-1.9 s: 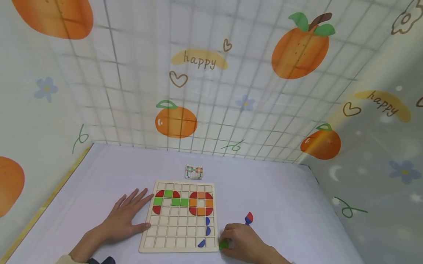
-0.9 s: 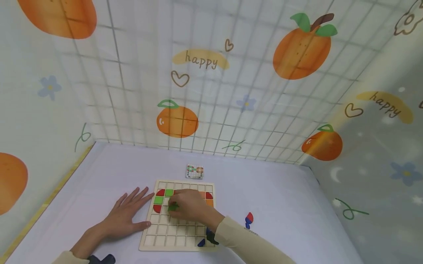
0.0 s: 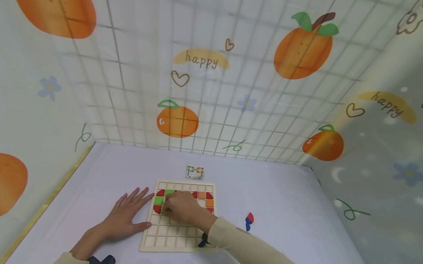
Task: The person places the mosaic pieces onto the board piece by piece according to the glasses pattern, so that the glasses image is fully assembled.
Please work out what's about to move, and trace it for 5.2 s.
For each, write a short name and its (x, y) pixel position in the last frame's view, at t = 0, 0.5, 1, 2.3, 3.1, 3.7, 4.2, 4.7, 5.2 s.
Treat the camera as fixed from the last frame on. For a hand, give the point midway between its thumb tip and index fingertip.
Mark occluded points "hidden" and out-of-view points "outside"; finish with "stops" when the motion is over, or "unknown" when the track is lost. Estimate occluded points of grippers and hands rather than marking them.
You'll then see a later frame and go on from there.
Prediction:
red quarter-circle tile: (251, 217) (251, 217) hidden (237, 207) (219, 194) (214, 196) (187, 206) (177, 209) (174, 210)
right hand: (163, 212) (182, 213) (224, 218) (239, 210) (218, 196) (211, 196) (187, 203) (178, 202) (175, 209)

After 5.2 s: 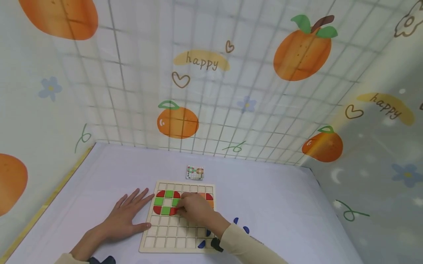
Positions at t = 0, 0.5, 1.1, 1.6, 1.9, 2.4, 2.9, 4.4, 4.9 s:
blue semicircle tile: (236, 220) (236, 220) (236, 220) (236, 221) (235, 222) (235, 223) (230, 219) (157, 221) (158, 221)
right hand: (175, 210) (172, 209) (172, 212) (191, 208) (213, 209) (235, 221) (228, 219) (155, 221) (164, 219)

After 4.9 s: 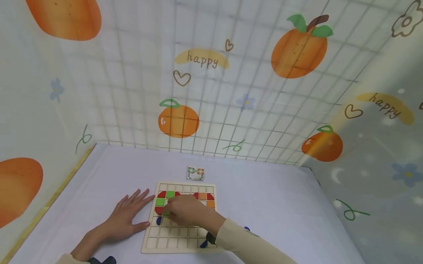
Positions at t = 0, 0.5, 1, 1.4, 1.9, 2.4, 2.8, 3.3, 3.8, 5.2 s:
blue semicircle tile: (247, 228) (247, 228) (247, 228) (244, 227) (216, 227) (187, 227) (164, 227) hidden hidden (155, 228)
right hand: (164, 216) (206, 214) (238, 233) (243, 239) (240, 228) (203, 215) (161, 228) (148, 236) (152, 232) (209, 225)

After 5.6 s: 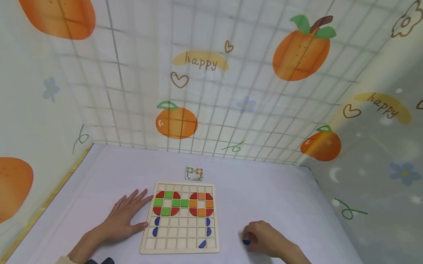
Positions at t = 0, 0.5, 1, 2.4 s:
blue semicircle tile: (247, 242) (240, 241) (203, 226) (159, 240)
right hand: (243, 244) (241, 243) (201, 228) (156, 239)

